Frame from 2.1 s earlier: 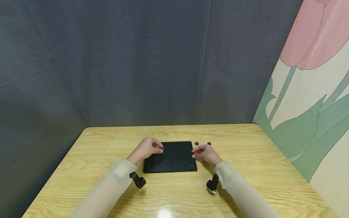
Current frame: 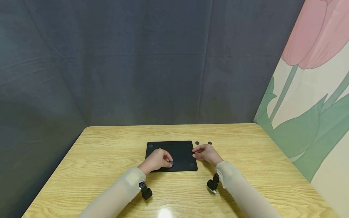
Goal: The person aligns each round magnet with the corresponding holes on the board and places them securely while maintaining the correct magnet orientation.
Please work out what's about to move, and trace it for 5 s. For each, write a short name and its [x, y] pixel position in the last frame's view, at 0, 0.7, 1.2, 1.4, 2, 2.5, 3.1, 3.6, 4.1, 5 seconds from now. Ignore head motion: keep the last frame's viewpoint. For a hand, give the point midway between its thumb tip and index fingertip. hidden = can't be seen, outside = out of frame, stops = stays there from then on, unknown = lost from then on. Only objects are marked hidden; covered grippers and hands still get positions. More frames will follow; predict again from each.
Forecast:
left hand: [176, 165] [176, 165] [176, 165] [176, 165] [176, 165] [173, 156] [154, 144] [147, 148] [149, 153] [151, 155]

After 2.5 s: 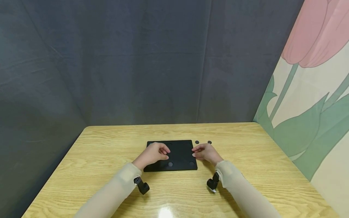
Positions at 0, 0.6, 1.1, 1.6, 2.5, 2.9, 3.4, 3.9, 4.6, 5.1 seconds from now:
left hand: [173, 156] [154, 143] [147, 148] [148, 152] [151, 154] stops

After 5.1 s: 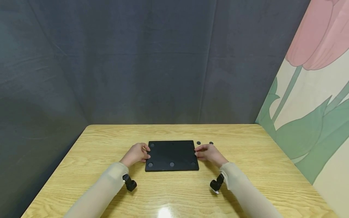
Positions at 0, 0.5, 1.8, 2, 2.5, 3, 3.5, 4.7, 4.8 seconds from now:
right hand: [200, 152] [211, 139] [218, 151] [217, 152] [217, 157] stops

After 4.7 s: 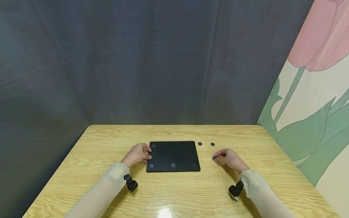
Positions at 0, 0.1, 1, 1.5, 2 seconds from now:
round dark gray magnet: [215, 158] [215, 158] [203, 148] [194, 137] [186, 135]
right hand: [218, 159] [218, 159] [207, 149] [198, 139] [190, 136]

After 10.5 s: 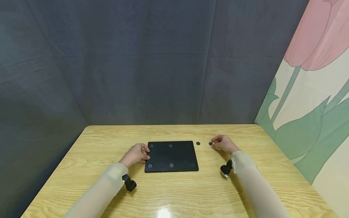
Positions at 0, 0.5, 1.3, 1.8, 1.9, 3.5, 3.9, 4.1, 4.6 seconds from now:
round dark gray magnet: [210, 144] [211, 144] [211, 144] [211, 144] [211, 144] [203, 145] [198, 148] [195, 150] [194, 156]
right hand: [215, 144] [215, 145] [215, 145] [215, 145] [215, 145] [208, 146] [203, 149] [200, 151] [198, 157]

